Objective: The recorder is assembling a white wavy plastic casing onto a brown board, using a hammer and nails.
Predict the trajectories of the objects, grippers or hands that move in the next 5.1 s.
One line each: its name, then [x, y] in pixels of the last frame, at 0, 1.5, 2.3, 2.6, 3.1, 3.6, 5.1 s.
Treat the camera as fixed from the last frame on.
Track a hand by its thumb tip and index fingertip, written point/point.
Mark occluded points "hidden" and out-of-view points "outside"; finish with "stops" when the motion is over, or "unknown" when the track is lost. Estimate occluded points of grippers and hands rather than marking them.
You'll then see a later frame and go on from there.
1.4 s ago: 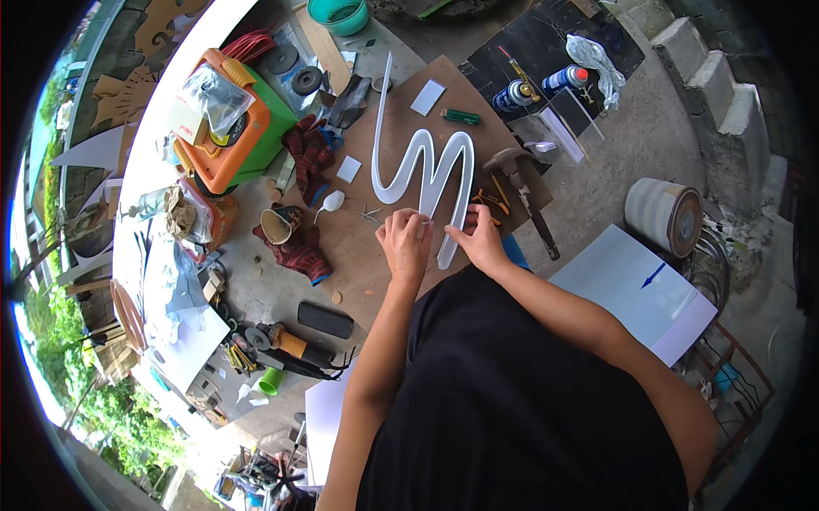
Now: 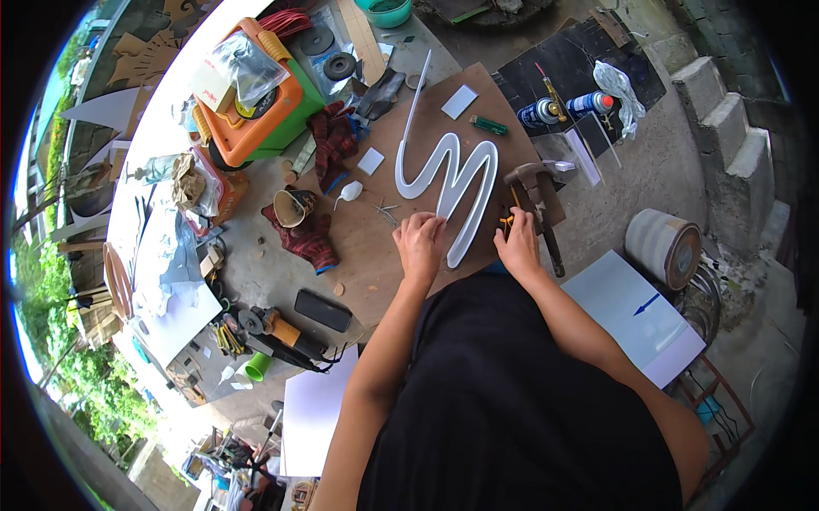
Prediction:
left hand: [442, 225]/[442, 220] [403, 181]/[398, 180] [405, 183]/[400, 181] [414, 193]/[403, 188] [413, 182]/[408, 174] [418, 179]/[409, 172] [389, 237]/[385, 236]
right hand: [499, 231]/[514, 207] [482, 219]/[492, 219] [494, 218]/[503, 218] [499, 221]/[507, 219] [509, 222]/[514, 218] [504, 219]/[510, 215] [523, 224]/[528, 220]

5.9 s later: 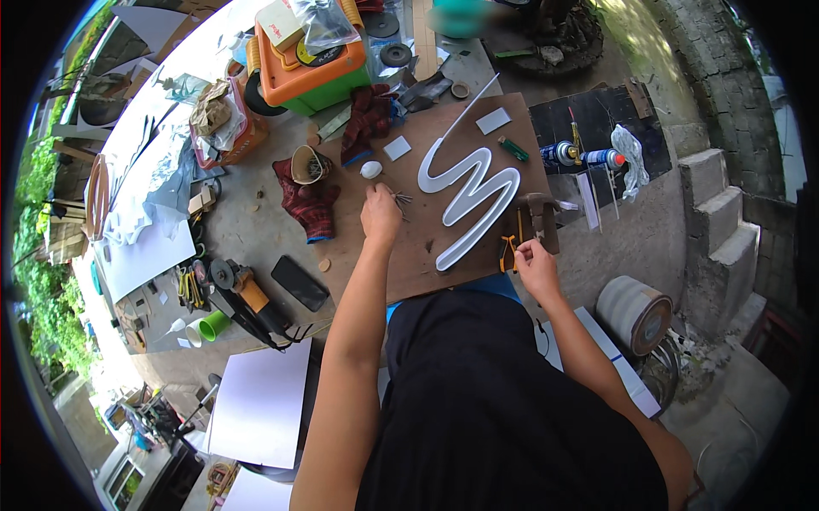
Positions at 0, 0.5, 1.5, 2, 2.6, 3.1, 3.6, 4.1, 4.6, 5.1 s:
claw hammer: [540, 234] [540, 234] [543, 246] [544, 247] [556, 245] [515, 164] [479, 162] stops
small steel nail: hidden [418, 179] hidden hidden hidden hidden [444, 147] stops
left hand: [393, 197]/[388, 194] [420, 181]/[418, 173] [442, 147]/[444, 143] [442, 146]/[443, 144] [439, 147]/[439, 144] [441, 147]/[442, 144] stops
right hand: [516, 252]/[521, 251] [539, 248]/[541, 246] [540, 259]/[553, 246] [539, 259]/[551, 248] [549, 263]/[560, 253] [512, 185]/[520, 163] [484, 180]/[485, 154] stops

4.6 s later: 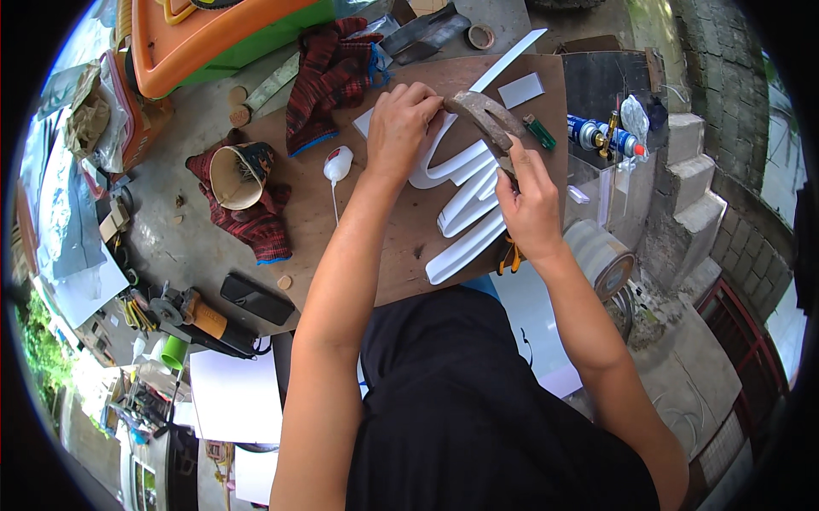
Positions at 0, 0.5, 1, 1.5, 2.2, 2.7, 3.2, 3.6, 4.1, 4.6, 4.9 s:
claw hammer: [507, 158] [506, 157] [549, 177] [562, 216] [575, 234] [441, 285] [311, 278] [309, 262] [314, 281] stops
yellow pencil: [529, 223] [529, 223] [529, 223] [529, 223] [529, 223] [529, 223] [529, 223] [556, 197] [462, 95] [451, 107] [469, 91]
right hand: [504, 175]/[509, 135] [504, 175]/[509, 134] [537, 190]/[554, 158] [545, 226]/[566, 194] [555, 242]/[571, 215] [447, 306]/[447, 271] [526, 207]/[536, 198] [542, 197]/[546, 191] [448, 93]/[445, 86] [440, 105]/[440, 99] [462, 85]/[462, 80]

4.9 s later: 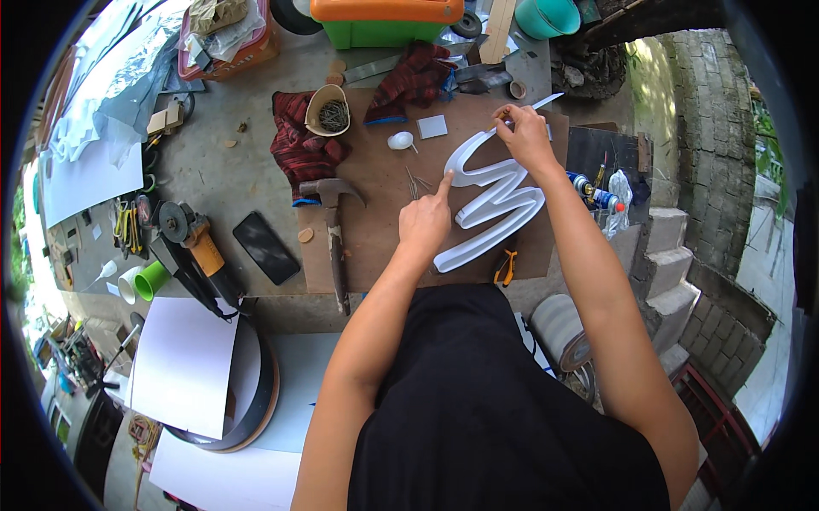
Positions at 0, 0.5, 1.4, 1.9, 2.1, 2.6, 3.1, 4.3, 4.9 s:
yellow pencil: [503, 123] [500, 119] [460, 149] [452, 172] [452, 183] [453, 186] [478, 190] [457, 158] [508, 121]
left hand: [440, 206]/[449, 171] [439, 208]/[447, 171] [438, 207]/[447, 172] [423, 188]/[424, 165] [428, 181]/[437, 158] [429, 189]/[446, 169] [427, 193]/[446, 169] [435, 206]/[441, 181] [421, 205]/[419, 185]
right hand: [497, 121]/[497, 118] [491, 123]/[491, 118] [457, 154]/[456, 150] [454, 180]/[452, 173] [456, 192]/[450, 184] [455, 198]/[451, 185] [478, 206]/[475, 194] [454, 163]/[455, 159] [507, 121]/[508, 120]

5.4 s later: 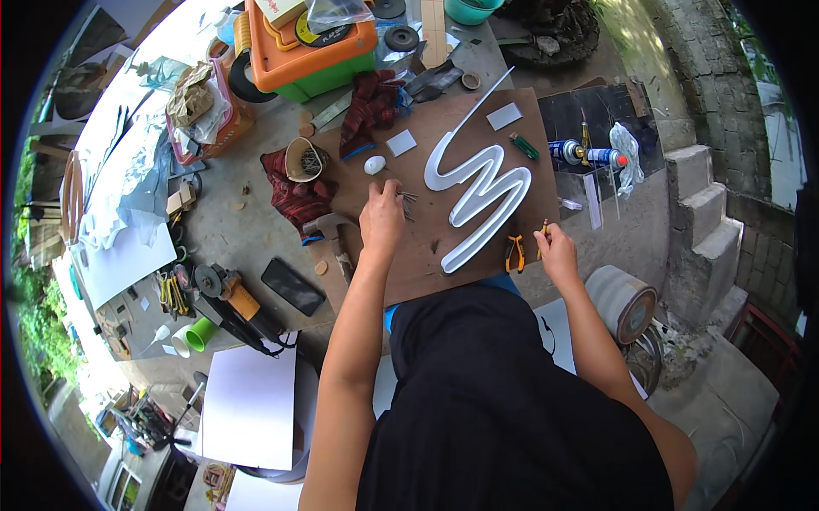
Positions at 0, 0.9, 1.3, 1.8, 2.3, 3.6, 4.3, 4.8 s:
claw hammer: [344, 262] [344, 262] [344, 262] [349, 267] [348, 292] [529, 197] [508, 170] [484, 162]
small steel nail: hidden hidden [408, 220] hidden hidden [440, 139] stops
left hand: [398, 197]/[396, 183] [407, 197]/[405, 191] [409, 223]/[404, 221] [352, 314]/[353, 316] [346, 336]/[349, 336] [440, 138]/[438, 133] [440, 140]/[441, 137] [442, 144]/[440, 139]
right hand: [535, 233]/[545, 238] [540, 230]/[549, 224] [504, 247]/[508, 244] [384, 288]/[385, 282] [352, 291]/[358, 286] [517, 210]/[522, 198] [497, 180]/[504, 166] [477, 175]/[485, 159]

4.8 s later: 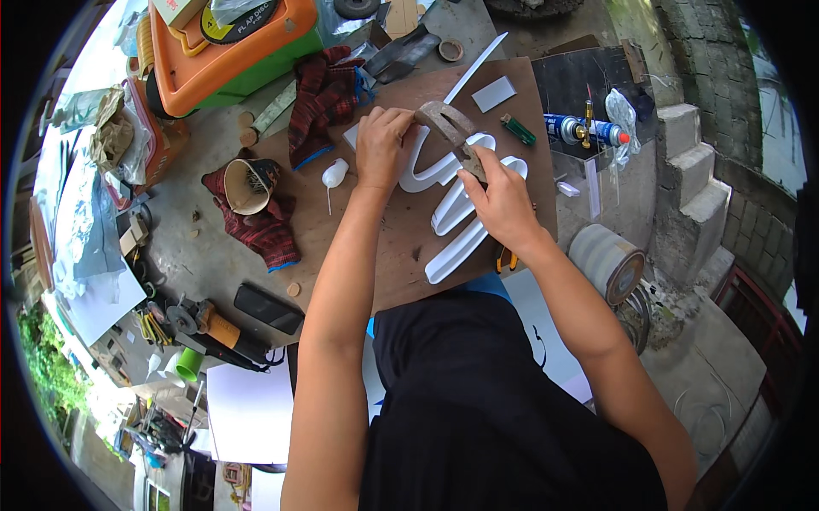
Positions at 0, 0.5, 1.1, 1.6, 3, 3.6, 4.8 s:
claw hammer: [472, 160] [473, 159] [481, 158] [522, 179] [521, 201] [507, 176] [478, 154]
left hand: [417, 128]/[414, 122] [417, 128]/[417, 121] [416, 129]/[416, 120] [372, 208]/[368, 191] [414, 115]/[415, 110] [412, 121]/[416, 117] [417, 121]/[419, 117]
right hand: [464, 173]/[472, 151] [466, 176]/[474, 154] [473, 176]/[480, 154] [508, 191]/[518, 180] [503, 211]/[511, 188] [492, 186]/[499, 164] [475, 171]/[482, 147]

